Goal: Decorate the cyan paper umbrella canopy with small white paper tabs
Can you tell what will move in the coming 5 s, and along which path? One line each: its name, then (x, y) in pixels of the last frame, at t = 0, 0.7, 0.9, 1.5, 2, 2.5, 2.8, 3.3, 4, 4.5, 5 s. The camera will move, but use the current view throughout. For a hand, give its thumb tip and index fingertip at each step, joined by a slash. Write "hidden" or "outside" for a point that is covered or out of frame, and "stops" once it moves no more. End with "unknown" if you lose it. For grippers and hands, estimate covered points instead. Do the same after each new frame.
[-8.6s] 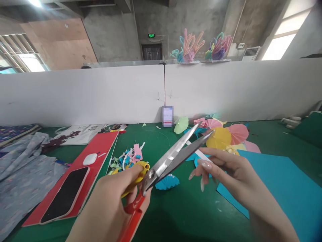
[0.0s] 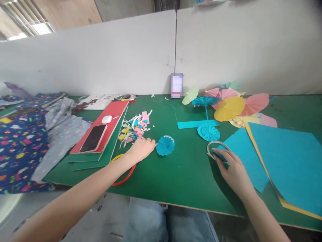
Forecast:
roll of white tape: (218, 151) (218, 151) (218, 152) (218, 152) (211, 144) stops
cyan pleated paper canopy with white tabs: (166, 145) (166, 144) (166, 144) (170, 137) stops
bunch of small white tape tabs: hidden hidden hidden (152, 135) (173, 129) (173, 140) (170, 143) (165, 124) (171, 123) (177, 126) (175, 127)
left hand: (154, 149)/(152, 144) (153, 151)/(153, 146) (154, 152)/(154, 147) (155, 128)/(150, 142) (172, 125)/(171, 138) (173, 132)/(171, 147) (173, 133)/(167, 147) (170, 129)/(167, 128) (171, 137)/(173, 122) (172, 143)/(180, 127) (171, 144)/(178, 127)
right hand: (216, 157)/(213, 151) (216, 158)/(213, 150) (216, 157)/(213, 150) (216, 151)/(214, 145) (182, 128)/(179, 144) (178, 133)/(177, 146) (174, 138)/(179, 149) (181, 133)/(175, 144) (178, 136)/(173, 145) (179, 136)/(176, 147) (179, 137)/(175, 147)

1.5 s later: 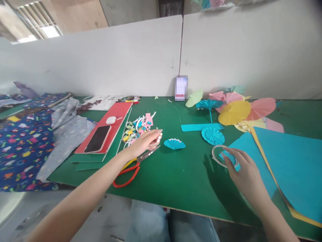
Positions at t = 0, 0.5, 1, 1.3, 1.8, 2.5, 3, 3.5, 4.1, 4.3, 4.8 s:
roll of white tape: (224, 157) (218, 148) stops
bunch of small white tape tabs: (159, 138) (180, 133) (179, 143) (176, 146) (171, 127) (177, 125) (183, 129) (181, 130) (167, 123) (162, 120) (160, 107)
left hand: (162, 130)/(156, 144) (179, 128)/(178, 141) (179, 135)/(177, 150) (179, 136)/(173, 150) (176, 132)/(173, 131) (176, 140)/(179, 125) (177, 146)/(186, 130) (176, 147)/(183, 130) (170, 137)/(170, 125) (166, 133)/(165, 123) (165, 119)/(168, 112)
right hand: (222, 156)/(220, 150) (188, 132)/(185, 147) (184, 135)/(183, 150) (180, 141)/(184, 152) (187, 136)/(180, 147) (184, 139)/(179, 148) (185, 139)/(181, 150) (185, 140)/(181, 150) (187, 134)/(185, 143) (183, 137)/(186, 139) (178, 133)/(180, 134)

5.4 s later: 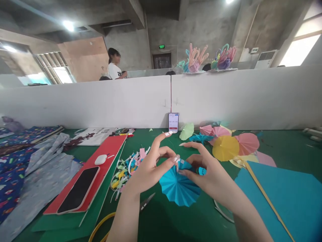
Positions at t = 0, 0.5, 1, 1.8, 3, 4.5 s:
cyan pleated paper canopy with white tabs: (180, 183) (179, 179) (181, 195) (182, 197) (187, 193) (189, 189)
bunch of small white tape tabs: (168, 134) (161, 133) (187, 151) (186, 152) (184, 145) hidden
left hand: (176, 157)/(172, 135) (166, 152)/(166, 134) (176, 165)/(187, 150) (177, 167)/(186, 153) (181, 170)/(184, 143) (181, 167)/(180, 177)
right hand: (182, 169)/(182, 148) (179, 165)/(179, 171) (177, 177)/(175, 182) (178, 178)/(177, 183) (183, 179)/(183, 170) (189, 176)/(176, 170)

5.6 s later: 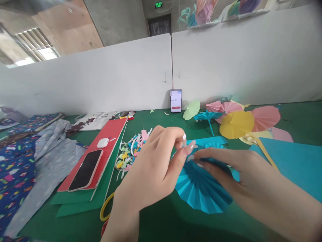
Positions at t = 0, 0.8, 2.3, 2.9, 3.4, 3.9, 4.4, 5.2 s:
cyan pleated paper canopy with white tabs: (203, 182) (206, 190) (199, 184) (196, 183) (195, 179) (197, 181) stops
bunch of small white tape tabs: (184, 138) (213, 139) (201, 123) (205, 125) (208, 121) (190, 117) (189, 118) hidden
left hand: (185, 148)/(187, 147) (192, 161)/(215, 135) (190, 148)/(203, 117) (182, 151)/(205, 121) (188, 149)/(207, 124) (185, 138)/(192, 112) (191, 146)/(195, 115) (193, 150)/(187, 172)
right hand: (201, 161)/(185, 164) (193, 172)/(186, 170) (196, 161)/(191, 169) (193, 160)/(182, 162) (193, 162)/(179, 161) (200, 163)/(189, 163) (198, 157)/(198, 168) (197, 165)/(182, 160)

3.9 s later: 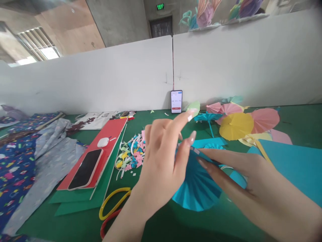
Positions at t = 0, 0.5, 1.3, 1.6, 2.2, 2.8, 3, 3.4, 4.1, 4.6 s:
cyan pleated paper canopy with white tabs: (197, 180) (197, 179) (196, 180) (197, 177) (199, 177) (200, 177) (201, 179) (200, 182) (200, 183) (203, 185)
left hand: (185, 138)/(193, 113) (191, 146)/(195, 115) (193, 149)/(187, 171) (195, 152)/(186, 167) (197, 154)/(188, 166) (196, 155)/(191, 165) (197, 156)/(190, 165) (196, 158)/(186, 172) (195, 160)/(183, 174) (195, 161)/(185, 174)
right hand: (200, 163)/(189, 163) (197, 157)/(197, 168) (196, 164)/(182, 160) (198, 163)/(189, 170) (197, 161)/(195, 173) (199, 159)/(199, 173) (199, 163)/(198, 177) (199, 166)/(194, 179) (199, 169)/(194, 182) (203, 169)/(196, 181)

